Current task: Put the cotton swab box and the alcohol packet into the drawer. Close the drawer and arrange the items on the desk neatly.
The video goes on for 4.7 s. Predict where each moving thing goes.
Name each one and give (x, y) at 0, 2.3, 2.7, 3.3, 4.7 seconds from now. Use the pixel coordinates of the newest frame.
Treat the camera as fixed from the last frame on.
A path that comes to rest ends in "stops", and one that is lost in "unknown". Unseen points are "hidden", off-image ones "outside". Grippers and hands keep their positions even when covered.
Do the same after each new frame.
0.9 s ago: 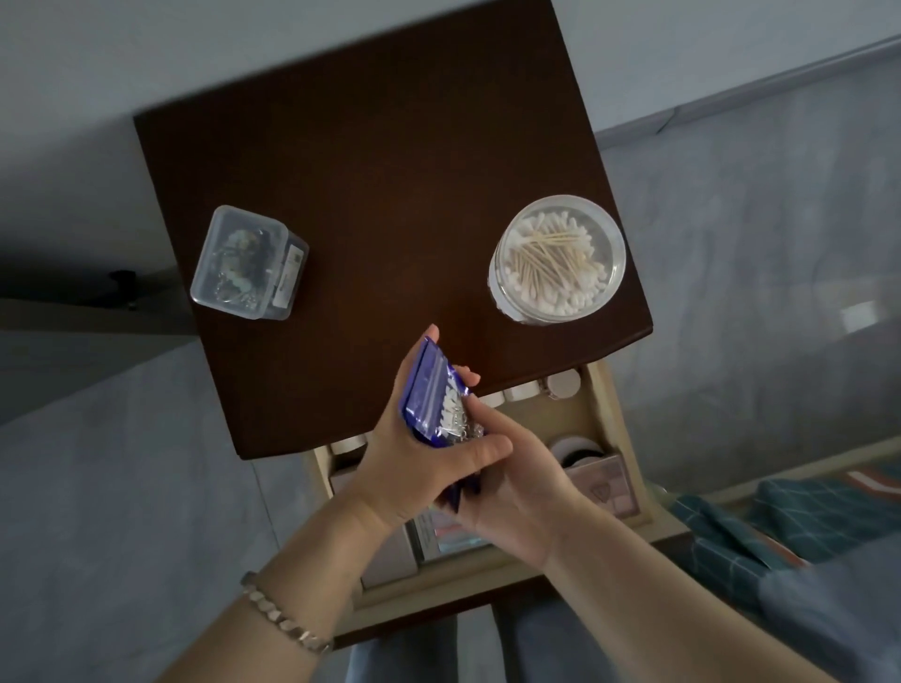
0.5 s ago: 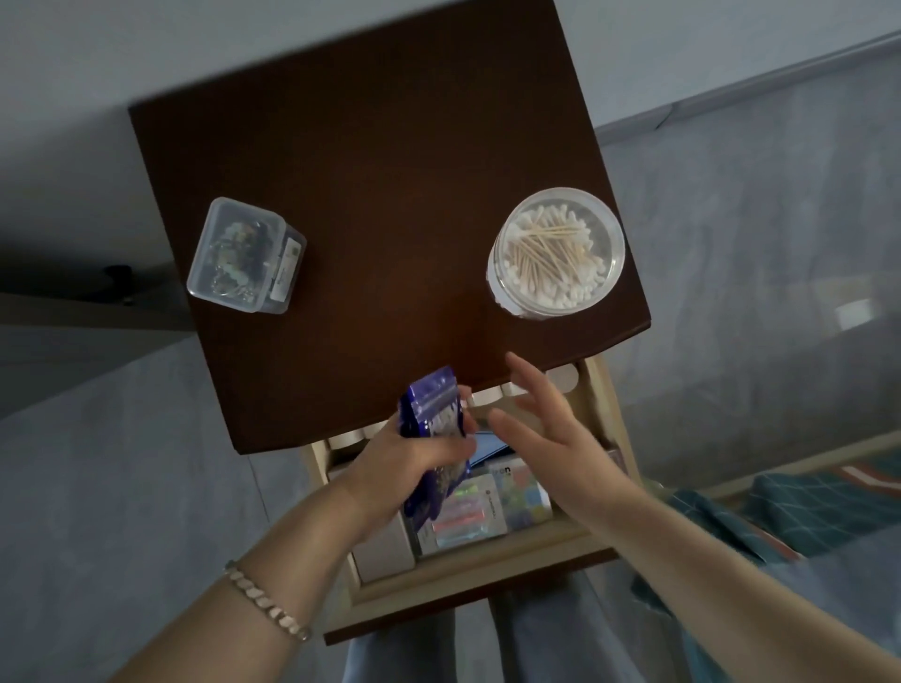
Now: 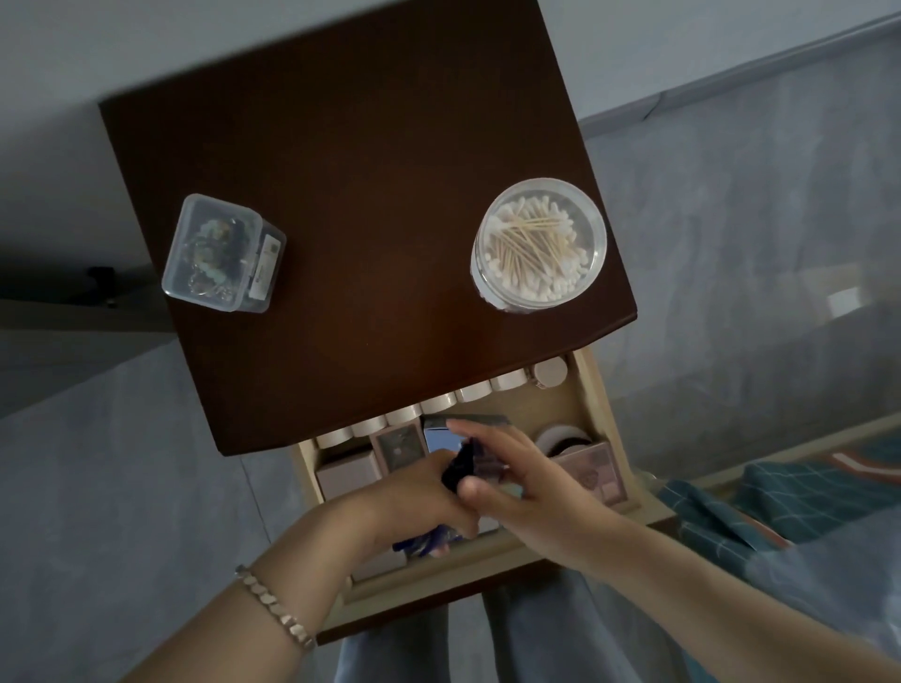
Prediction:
purple plastic packet: (445, 504) (525, 422) (525, 422) hidden hidden
wooden drawer: (467, 496) (467, 496) (457, 453) (442, 396) hidden
clear rectangular plastic box: (222, 255) (222, 255) (222, 255) (222, 255) (200, 215)
round clear cotton swab box: (538, 245) (538, 245) (538, 245) (538, 245) (334, 151)

